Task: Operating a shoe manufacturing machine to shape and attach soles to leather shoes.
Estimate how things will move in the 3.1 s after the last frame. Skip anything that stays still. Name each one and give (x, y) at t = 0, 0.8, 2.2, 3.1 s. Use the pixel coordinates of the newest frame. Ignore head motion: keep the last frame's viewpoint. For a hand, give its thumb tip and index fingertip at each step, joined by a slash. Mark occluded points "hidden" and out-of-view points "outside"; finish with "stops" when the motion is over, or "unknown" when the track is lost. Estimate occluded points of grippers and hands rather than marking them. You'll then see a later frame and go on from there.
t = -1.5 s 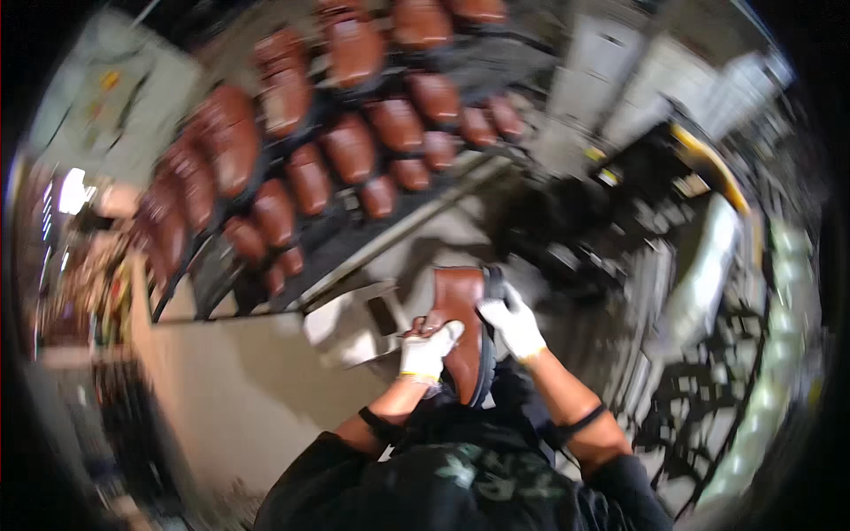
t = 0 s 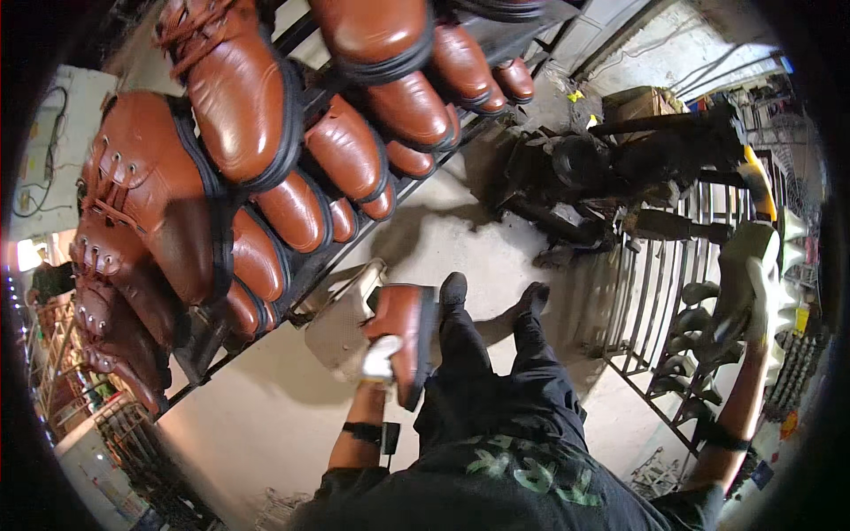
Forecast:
brown leather shoe: (402, 339) (537, 319) (755, 302) (725, 297)
pale green shoe last: (737, 285) (693, 284) hidden hidden
left hand: (403, 338)/(412, 333) (532, 316)/(527, 298) (715, 270)/(706, 243) (715, 280)/(715, 248)
right hand: (757, 268)/(757, 250) (685, 297)/(686, 284) (764, 268)/(794, 248) (743, 315)/(744, 281)

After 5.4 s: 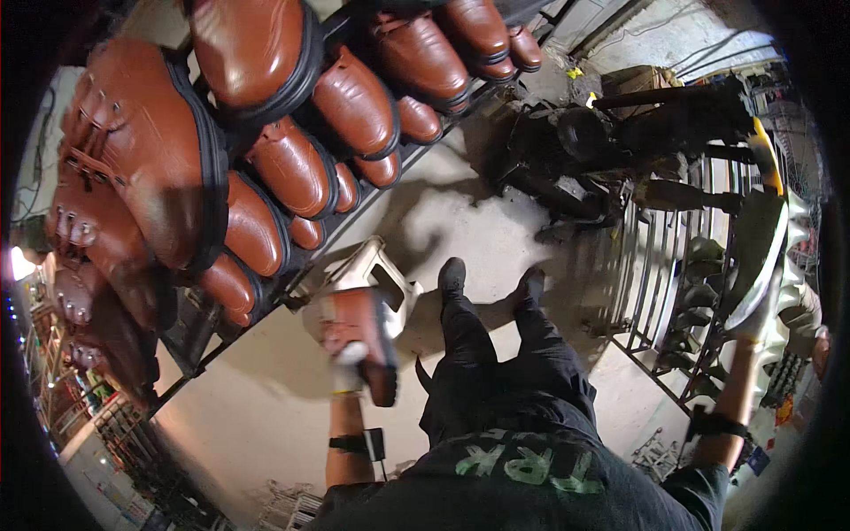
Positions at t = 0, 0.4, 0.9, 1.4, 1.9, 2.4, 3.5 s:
brown leather shoe: (361, 340) (518, 315) (545, 291) (622, 289) (764, 285) (774, 264) (760, 273)
pale green shoe last: (753, 255) (754, 284) (717, 256) (715, 237) hidden hidden hidden
left hand: (358, 334)/(364, 324) (524, 329)/(514, 289) (534, 301)/(524, 257) (615, 293)/(621, 265) (682, 308)/(678, 291) (757, 237)/(751, 231) (756, 290)/(747, 235)
right hand: (754, 276)/(747, 265) (764, 282)/(764, 276) (706, 252)/(704, 242) (673, 241)/(665, 237) (779, 280)/(792, 270) (783, 235)/(797, 213) (760, 291)/(753, 276)

